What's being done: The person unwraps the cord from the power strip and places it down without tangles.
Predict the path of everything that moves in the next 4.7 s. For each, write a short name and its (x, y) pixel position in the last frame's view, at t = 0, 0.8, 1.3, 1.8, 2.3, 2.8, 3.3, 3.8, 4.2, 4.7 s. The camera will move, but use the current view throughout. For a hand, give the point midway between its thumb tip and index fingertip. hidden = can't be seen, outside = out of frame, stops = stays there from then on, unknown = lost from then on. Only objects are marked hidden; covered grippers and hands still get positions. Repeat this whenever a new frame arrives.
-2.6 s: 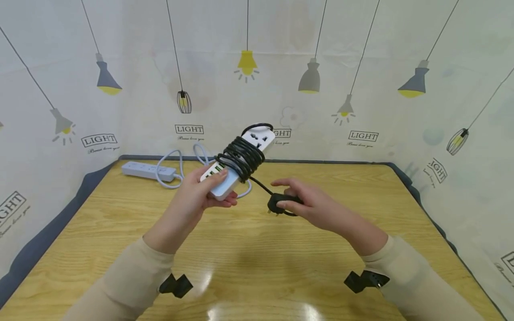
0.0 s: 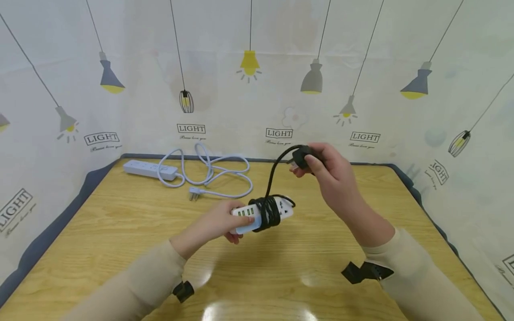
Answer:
white power strip with black cord and plug: (263, 214) (233, 183) (231, 176) (242, 183) (253, 209) (247, 206) (231, 186) (214, 171) (202, 160) (223, 170)
left hand: (253, 217) (226, 190) (222, 183) (229, 190) (239, 208) (236, 205) (222, 192) (209, 180) (201, 171) (214, 181)
right hand: (301, 155) (304, 194) (290, 219) (288, 217) (302, 195) (323, 178) (320, 190) (309, 210) (303, 227) (300, 222)

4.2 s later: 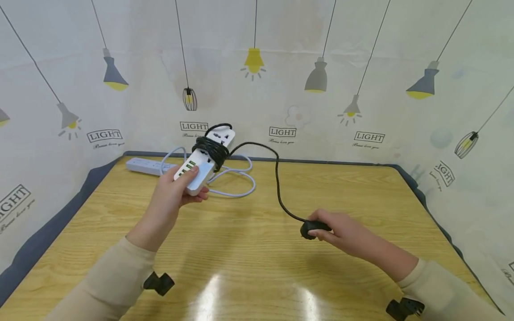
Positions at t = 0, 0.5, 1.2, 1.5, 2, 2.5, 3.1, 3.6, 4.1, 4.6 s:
white power strip with black cord and plug: (206, 159) (226, 169) (247, 213) (241, 213) (226, 194) (204, 174) (218, 173) (238, 200) (234, 192) (240, 194)
left hand: (204, 169) (217, 180) (236, 210) (232, 210) (218, 196) (199, 180) (209, 182) (223, 202) (222, 197) (227, 198)
right hand: (306, 227) (303, 222) (328, 181) (349, 168) (362, 170) (371, 175) (351, 182) (345, 177) (340, 183) (340, 193)

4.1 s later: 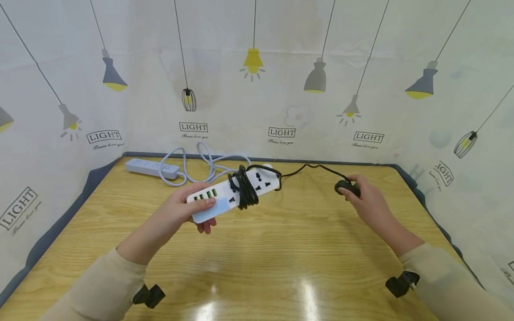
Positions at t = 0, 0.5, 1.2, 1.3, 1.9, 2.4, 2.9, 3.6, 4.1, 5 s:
white power strip with black cord and plug: (234, 193) (239, 194) (238, 190) (242, 193) (257, 215) (265, 227) (264, 233) (241, 213) (220, 193) (248, 233)
left hand: (221, 197) (226, 198) (228, 195) (230, 198) (244, 214) (249, 224) (248, 230) (232, 214) (211, 198) (234, 229)
right hand: (339, 183) (339, 193) (325, 207) (321, 206) (296, 184) (273, 197) (274, 195) (287, 188) (289, 215) (306, 188)

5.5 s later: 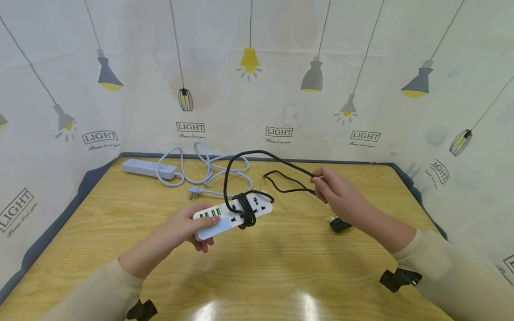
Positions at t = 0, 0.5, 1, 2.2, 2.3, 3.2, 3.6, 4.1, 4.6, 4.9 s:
white power strip with black cord and plug: (234, 215) (220, 197) (211, 184) (242, 227) (242, 230) (244, 236) (235, 233) (217, 200) (206, 185) (202, 185)
left hand: (224, 215) (212, 201) (203, 190) (227, 225) (228, 227) (232, 231) (226, 228) (209, 204) (199, 190) (194, 191)
right hand: (310, 181) (311, 205) (305, 225) (311, 181) (312, 177) (314, 163) (333, 148) (351, 150) (341, 167) (345, 161)

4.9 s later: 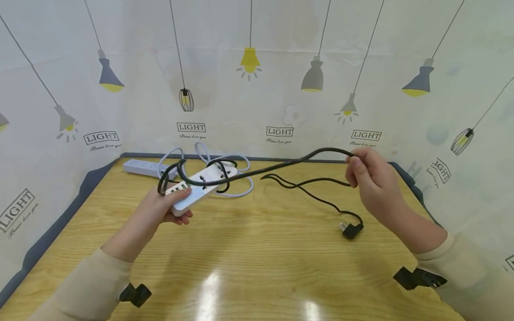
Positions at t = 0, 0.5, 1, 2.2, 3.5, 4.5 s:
white power strip with black cord and plug: (202, 185) (208, 196) (219, 209) (232, 212) (247, 219) (246, 213)
left hand: (195, 191) (200, 199) (209, 210) (222, 211) (239, 215) (231, 211)
right hand: (345, 161) (353, 142) (356, 132) (328, 175) (260, 202) (286, 178)

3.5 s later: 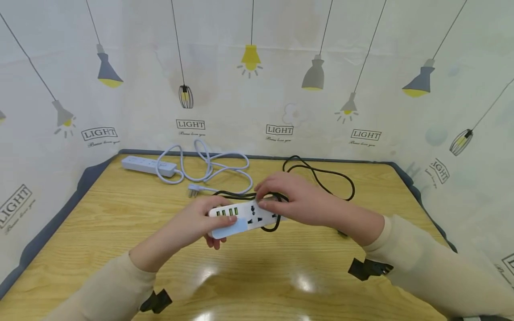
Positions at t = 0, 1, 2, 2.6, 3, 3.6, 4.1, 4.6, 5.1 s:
white power strip with black cord and plug: (247, 218) (245, 212) (211, 168) (214, 174) (231, 201) (245, 223) (235, 202) (201, 171) (168, 145)
left hand: (239, 214) (231, 209) (202, 177) (203, 181) (217, 201) (234, 218) (225, 200) (196, 175) (167, 152)
right hand: (260, 201) (286, 177) (300, 209) (313, 191) (311, 175) (310, 156) (321, 172) (330, 200) (319, 223)

